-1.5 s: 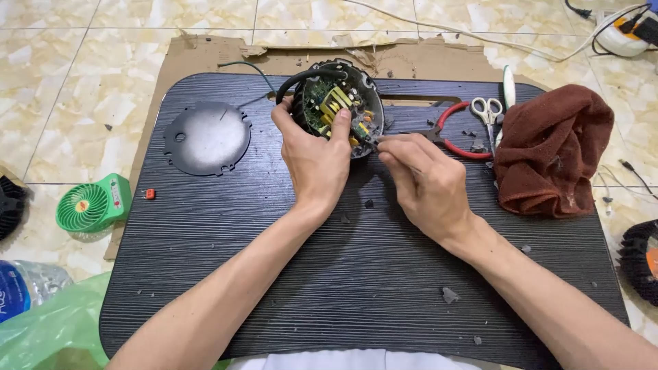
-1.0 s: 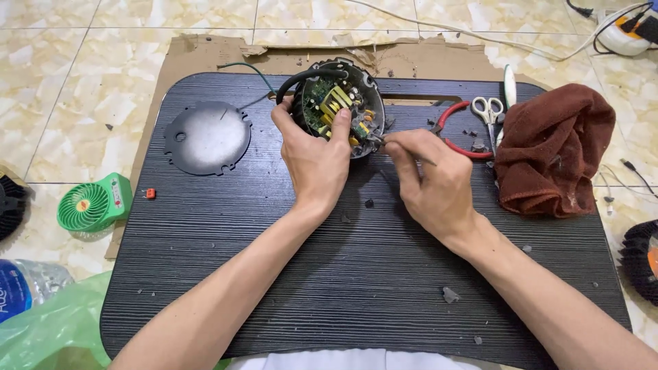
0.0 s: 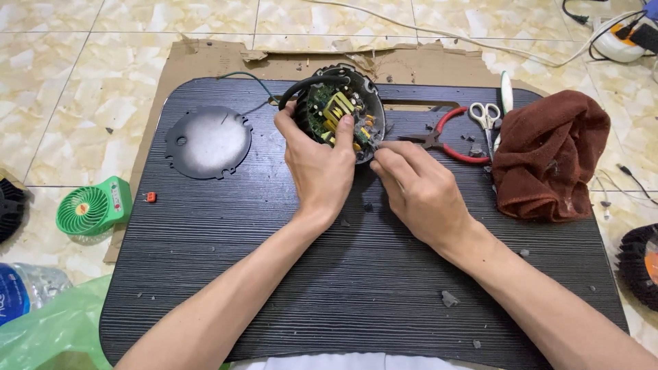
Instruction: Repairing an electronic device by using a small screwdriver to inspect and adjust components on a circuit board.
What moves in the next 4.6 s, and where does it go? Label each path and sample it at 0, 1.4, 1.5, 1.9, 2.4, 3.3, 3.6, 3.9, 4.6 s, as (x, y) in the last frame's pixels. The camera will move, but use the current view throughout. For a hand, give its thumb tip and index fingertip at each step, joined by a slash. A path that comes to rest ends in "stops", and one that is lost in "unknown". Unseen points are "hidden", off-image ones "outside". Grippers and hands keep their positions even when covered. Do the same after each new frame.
round metal housing with circuit board and cable: (339, 114) (336, 112) (337, 114) (342, 107) (348, 107) (354, 113) (357, 112) (351, 111) (350, 108)
metal tweezers: (396, 164) (400, 156) (413, 123) (423, 131) (430, 132) (426, 118) (427, 120) (424, 122) (443, 124)
left hand: (351, 117)/(299, 103) (343, 117)/(296, 106) (345, 120)/(297, 108) (350, 110)/(300, 90) (348, 121)/(311, 84) (357, 123)/(320, 83) (359, 123)/(321, 83) (356, 121)/(318, 85) (352, 121)/(313, 83)
right hand: (374, 157)/(370, 152) (385, 151)/(374, 141) (411, 133)/(400, 122) (415, 121)/(401, 118) (422, 127)/(406, 124) (420, 110)/(404, 120) (425, 108)/(407, 118) (428, 108)/(408, 118) (433, 118)/(421, 113)

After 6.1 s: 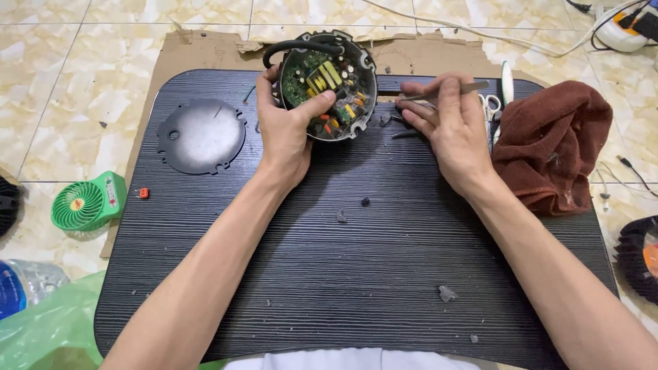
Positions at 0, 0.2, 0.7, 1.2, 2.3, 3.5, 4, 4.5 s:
round metal housing with circuit board and cable: (327, 86) (323, 89) (308, 80) (297, 77) (288, 77) (331, 94) (333, 94) (336, 95)
metal tweezers: (442, 94) (454, 97) (404, 88) (356, 127) (375, 124) (392, 130) (384, 140) (388, 138)
left hand: (328, 99)/(290, 69) (324, 103)/(283, 70) (307, 94)/(272, 67) (268, 83)/(264, 73) (251, 75)/(256, 73) (302, 78)/(306, 57) (330, 96)/(299, 59) (323, 108)/(304, 58)
right hand: (449, 82)/(428, 89) (462, 84)/(437, 94) (404, 80)/(385, 81) (371, 102)/(343, 123) (390, 89)/(368, 121) (390, 129)/(380, 120) (379, 147)/(374, 132) (384, 144)/(378, 130)

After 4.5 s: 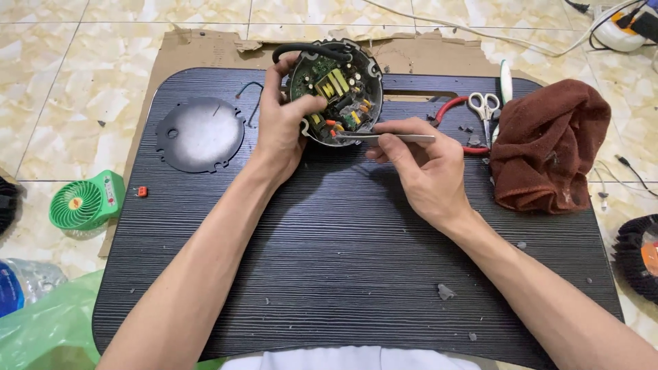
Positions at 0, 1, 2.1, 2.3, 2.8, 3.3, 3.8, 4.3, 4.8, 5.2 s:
round metal housing with circuit board and cable: (334, 94) (339, 96) (347, 103) stops
metal tweezers: (386, 137) (393, 134) (400, 125) (400, 129) (403, 130) (398, 138) (393, 147) (378, 168) (370, 177) (395, 144)
left hand: (321, 107)/(302, 57) (329, 92)/(314, 63) (324, 82)/(337, 72) (326, 79)/(339, 75) (329, 83)/(337, 76) (316, 67)/(336, 76) (318, 70)/(337, 71) (319, 69)/(337, 74) (318, 68)/(339, 74) (318, 68)/(337, 68)
right hand: (382, 143)/(376, 128) (385, 141)/(378, 127) (396, 132)/(385, 123) (396, 135)/(385, 127) (391, 140)/(389, 124) (383, 150)/(381, 132) (380, 158)/(375, 143) (373, 172)/(365, 171) (364, 183)/(358, 175) (373, 151)/(370, 148)

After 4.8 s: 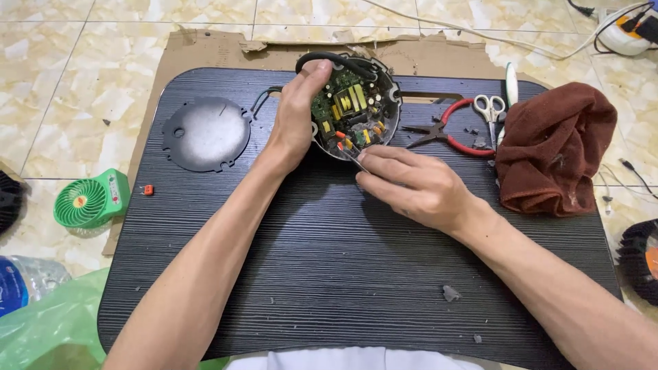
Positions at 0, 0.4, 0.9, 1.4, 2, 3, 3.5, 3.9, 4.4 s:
metal tweezers: (375, 177) (401, 144) (382, 175) (416, 141) (396, 171) (412, 130) (411, 125) (416, 126) (418, 126)
left hand: (324, 67)/(345, 73) (324, 67)/(342, 67) (324, 70)/(343, 76) (321, 73)/(336, 71) (319, 74)/(333, 71) (324, 68)/(331, 66) (333, 75)/(340, 74) (323, 74)/(332, 66) (321, 77)/(332, 66)
right hand: (369, 183)/(363, 175) (378, 151)/(375, 147) (373, 173)/(363, 169) (394, 144)/(400, 124) (384, 172)/(381, 159) (382, 134)/(388, 123) (384, 126)/(391, 117) stops

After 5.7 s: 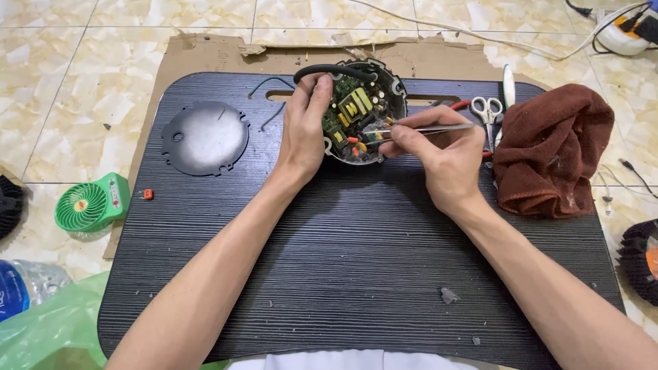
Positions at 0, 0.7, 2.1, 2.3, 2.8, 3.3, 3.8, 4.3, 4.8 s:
metal tweezers: (418, 129) (404, 128) (389, 168) (403, 153) (402, 148) (402, 151) (405, 146) (389, 164) (410, 150)
right hand: (393, 129)/(399, 123) (368, 130)/(372, 122) (373, 157)/(363, 150) (383, 139)/(374, 139) (371, 144)/(386, 143) (372, 145)/(383, 146) (374, 142)/(389, 139) (367, 149)/(373, 156) (375, 137)/(384, 143)

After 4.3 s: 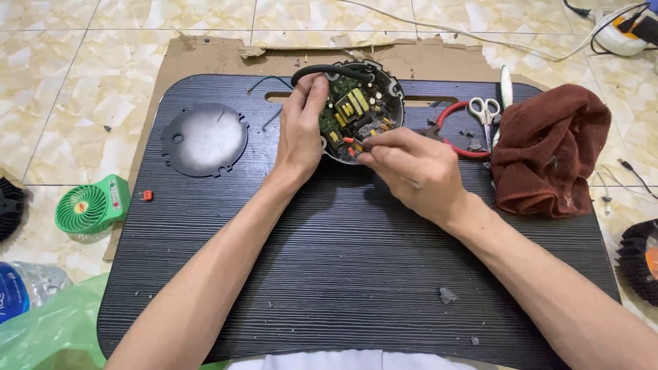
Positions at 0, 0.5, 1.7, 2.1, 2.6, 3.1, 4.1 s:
metal tweezers: (389, 164) (409, 151) (406, 132) (405, 129) (397, 133) (389, 165) (394, 159)
left hand: (320, 78)/(331, 72) (321, 78)/(332, 73) (322, 82)/(334, 79) stops
right hand: (366, 150)/(372, 156) (374, 138)/(383, 144) (380, 144)/(392, 135) (376, 142)/(384, 130) (370, 146)/(376, 139) (365, 158)/(370, 153) (371, 158)/(379, 160)

